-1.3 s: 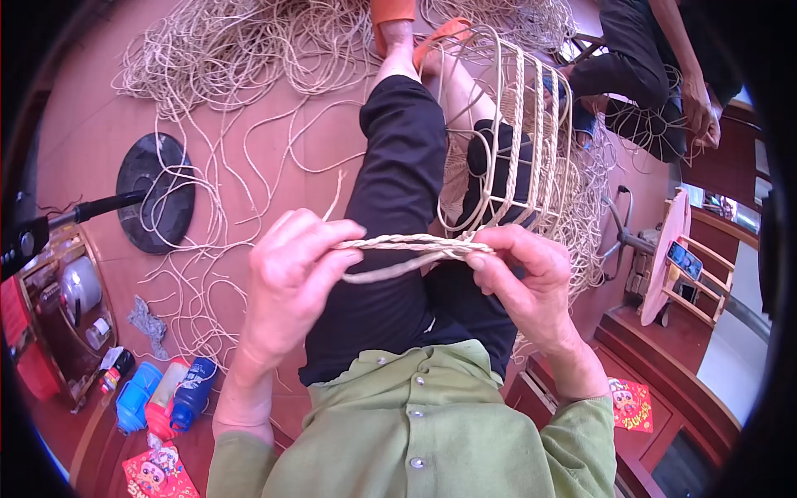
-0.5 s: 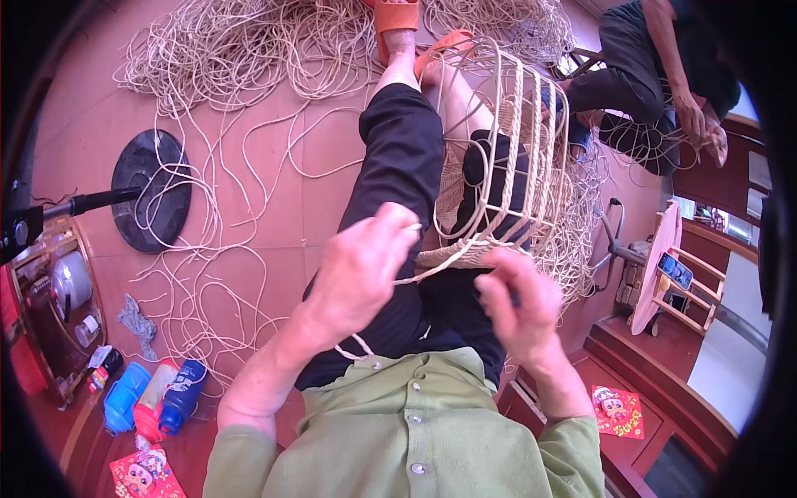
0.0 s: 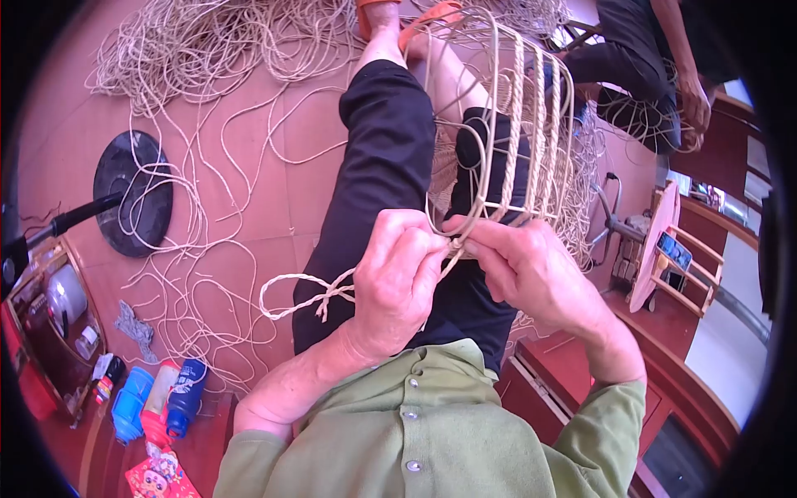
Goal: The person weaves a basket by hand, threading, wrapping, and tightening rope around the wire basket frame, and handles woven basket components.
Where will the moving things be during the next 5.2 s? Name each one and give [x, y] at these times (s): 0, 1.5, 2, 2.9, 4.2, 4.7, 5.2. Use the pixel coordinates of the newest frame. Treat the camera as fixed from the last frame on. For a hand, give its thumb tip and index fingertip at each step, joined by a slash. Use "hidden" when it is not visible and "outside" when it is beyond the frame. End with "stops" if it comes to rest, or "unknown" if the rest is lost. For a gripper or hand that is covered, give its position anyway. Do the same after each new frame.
partly woven wire basket frame: [501, 143] [513, 163] [513, 164] [497, 178] [545, 219] [546, 222] [526, 190]
twisted rope strand: [326, 290] [510, 221] [494, 256] [529, 302] [463, 389] [440, 368] [433, 360]
left hand: [438, 245]/[440, 239] [414, 288]/[399, 235] [462, 244]/[460, 225] [448, 240]/[469, 223] [454, 270]/[457, 267] [450, 259]/[450, 250] [461, 212]/[463, 200]
right hand: [474, 251]/[460, 233] [686, 259]/[679, 255] [508, 277]/[515, 265] [547, 363]/[552, 365] [514, 255]/[517, 246] [514, 269]/[531, 239] [494, 237]/[493, 221]

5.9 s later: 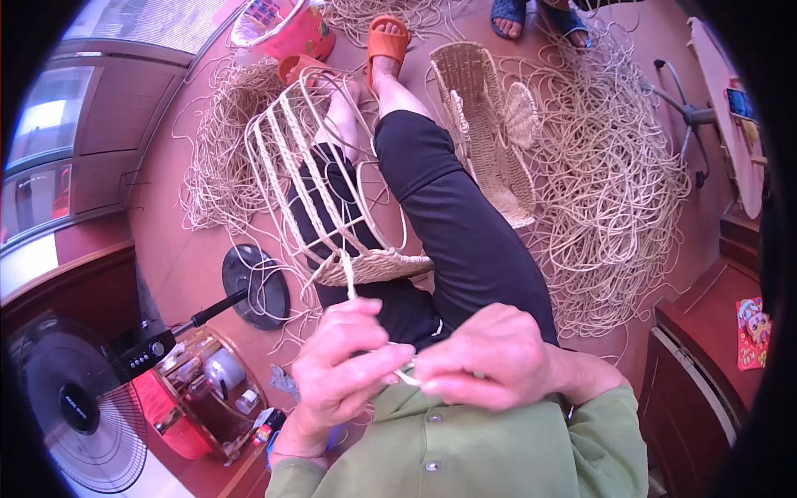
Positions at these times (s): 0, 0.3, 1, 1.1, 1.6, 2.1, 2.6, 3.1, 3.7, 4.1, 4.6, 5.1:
partly woven wire basket frame: [321, 187] [351, 152] [379, 111] [378, 115] [345, 155] [332, 159] [319, 179] [321, 178] [324, 163] [306, 177] [299, 176] [308, 178]
twisted rope strand: [374, 334] [375, 312] [397, 234] [413, 196] [430, 168] [439, 179] [482, 162] [453, 194] [482, 173] [460, 193] [440, 186] [443, 173]
left hand: [405, 374]/[407, 340] [343, 272]/[336, 259] [390, 254]/[368, 232] [369, 250]/[330, 229] [313, 300]/[291, 253] [343, 264]/[327, 238] [325, 282]/[303, 259] [392, 270]/[358, 239] [397, 265]/[384, 249] [324, 292]/[315, 284] [312, 277]/[316, 271] [323, 279]/[321, 265]
right hand: [424, 382]/[424, 372] [428, 245]/[415, 219] [409, 229]/[396, 217] [432, 206]/[429, 191] [474, 118]/[456, 122] [491, 172]/[475, 120] [571, 99]/[559, 99] [494, 181]/[511, 177] [411, 250]/[401, 232] [375, 266]/[368, 253] [358, 250]/[353, 238] [363, 265]/[361, 237]

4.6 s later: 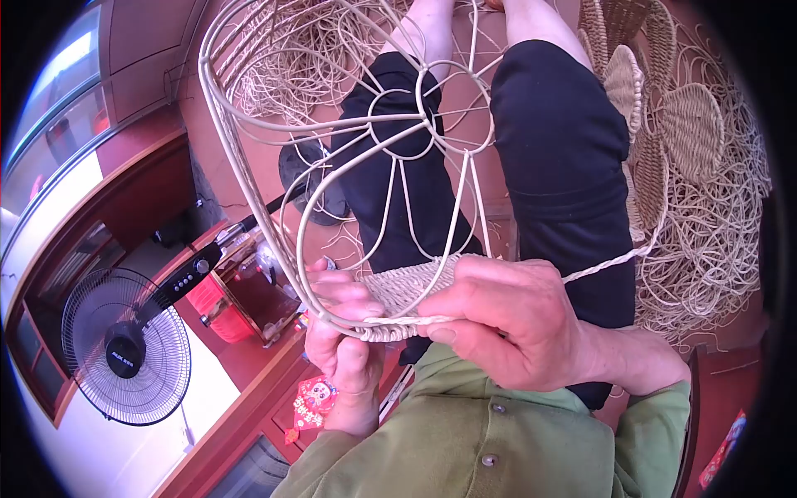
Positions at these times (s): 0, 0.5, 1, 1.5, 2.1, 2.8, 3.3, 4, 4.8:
partly woven wire basket frame: [349, 168] [367, 165] [363, 158] [358, 159] [368, 156] [371, 145] [361, 143] [377, 151] [355, 186]
twisted rope strand: [592, 270] [608, 267] [607, 216] [589, 222] [595, 214] [628, 215] [588, 193] [578, 264] [587, 310]
left hand: [363, 348]/[371, 308] [377, 357]/[379, 309] [378, 353]/[373, 308] [380, 349]/[375, 312] [392, 343]/[386, 319] [383, 335]/[385, 311] [379, 345]/[383, 306] [396, 360]/[390, 307] [399, 352]/[405, 315]
right hand: [435, 334]/[431, 313] [435, 370]/[442, 353] [452, 320]/[435, 292] [411, 332]/[416, 315] [428, 311]/[458, 303] [465, 308]/[476, 284] [456, 277]/[463, 261] [422, 407]/[447, 394] [426, 350]/[425, 338]

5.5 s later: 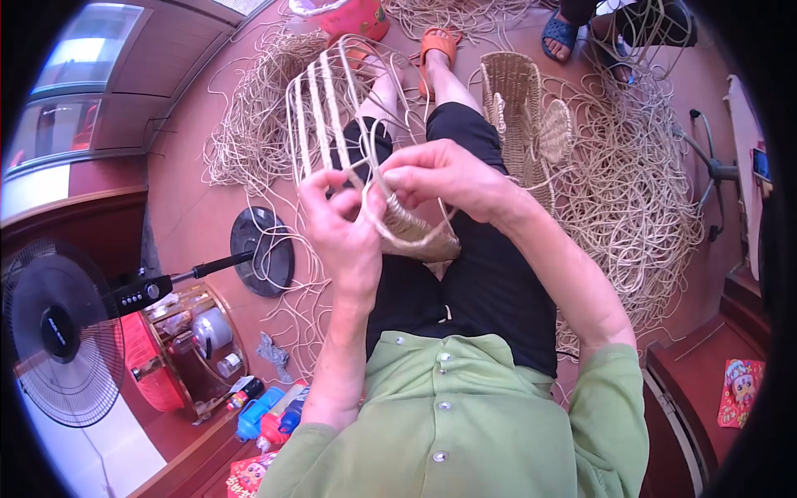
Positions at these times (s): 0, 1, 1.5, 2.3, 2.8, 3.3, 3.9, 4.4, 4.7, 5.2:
partly woven wire basket frame: [361, 156] [368, 183] [370, 181] [358, 187] [345, 174] [361, 178] [374, 169] stops
twisted rope strand: [411, 243] [565, 441] [448, 167] [388, 168] [373, 167] [152, 214] [384, 289] [351, 274] [340, 276] [296, 274]
left hand: [374, 187]/[342, 176] [439, 194]/[435, 186] [390, 159]/[375, 142] [341, 217]/[334, 192] [346, 230]/[355, 220] [107, 315]/[80, 311] [332, 183]/[331, 165] [305, 189]/[328, 167] [345, 228]/[324, 186] [329, 213]/[330, 203]

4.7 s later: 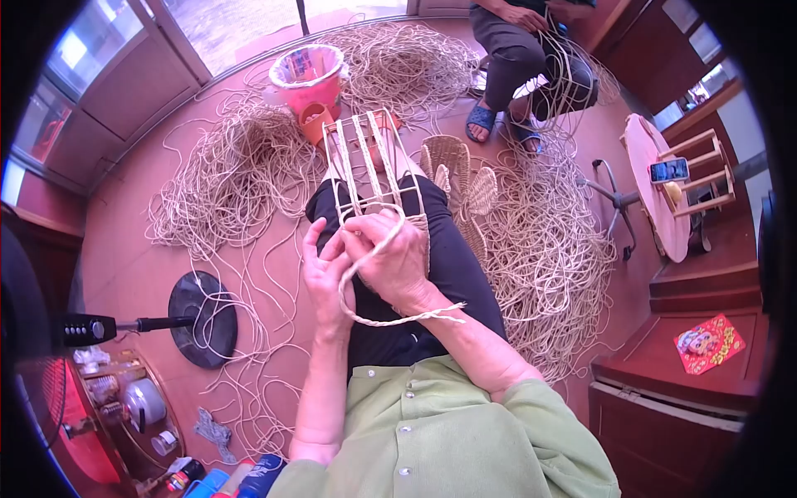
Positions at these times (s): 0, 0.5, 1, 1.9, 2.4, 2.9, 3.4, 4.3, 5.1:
partly woven wire basket frame: [376, 199] [370, 204] [373, 200] [364, 178] [360, 178] [355, 181] [357, 178] [370, 173] [363, 177]
twisted rope strand: [346, 286] [288, 300] [358, 241] [293, 269] [373, 269] [370, 260] [380, 185] [322, 248] [465, 222]
left hand: [346, 250]/[323, 220] [326, 242]/[328, 233] [349, 242]/[354, 234] [236, 265]/[241, 247] [362, 257]/[359, 248] [354, 246]/[353, 220] [368, 240]/[358, 223] [362, 249]/[357, 240] [356, 242]/[363, 220]
right hand: [344, 236]/[353, 235] [355, 276]/[343, 266] [428, 233]/[421, 210] [386, 251]/[379, 236] [381, 241]/[379, 229] [381, 236]/[376, 242] [384, 243]/[381, 242] [373, 227]/[388, 229] [522, 184]/[520, 189]

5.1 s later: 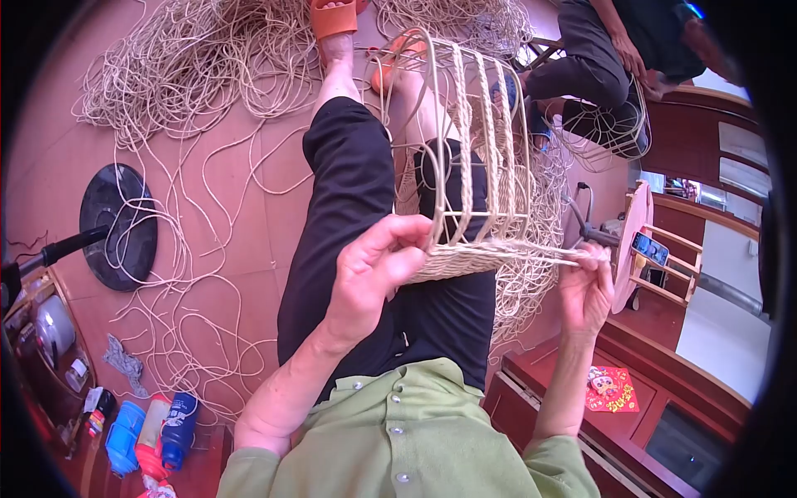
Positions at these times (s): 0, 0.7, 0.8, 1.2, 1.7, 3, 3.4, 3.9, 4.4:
partly woven wire basket frame: [463, 162] [511, 206] [516, 207] [493, 189] [496, 185] [493, 207] [491, 202] [496, 206] [507, 213]
twisted rope strand: [517, 250] [572, 345] [583, 396] [441, 280] [288, 276] [407, 199] [386, 264] [401, 210] [411, 195]
left hand: [420, 261]/[432, 223] [491, 318]/[507, 294] [502, 314]/[507, 299] [468, 326]/[474, 320] [477, 333]/[489, 327] [500, 276]/[496, 271] [468, 315]/[469, 312] [484, 264]/[479, 264] [489, 268]/[496, 258]
right hand: [599, 259]/[593, 261] [689, 385]/[681, 401] unknown

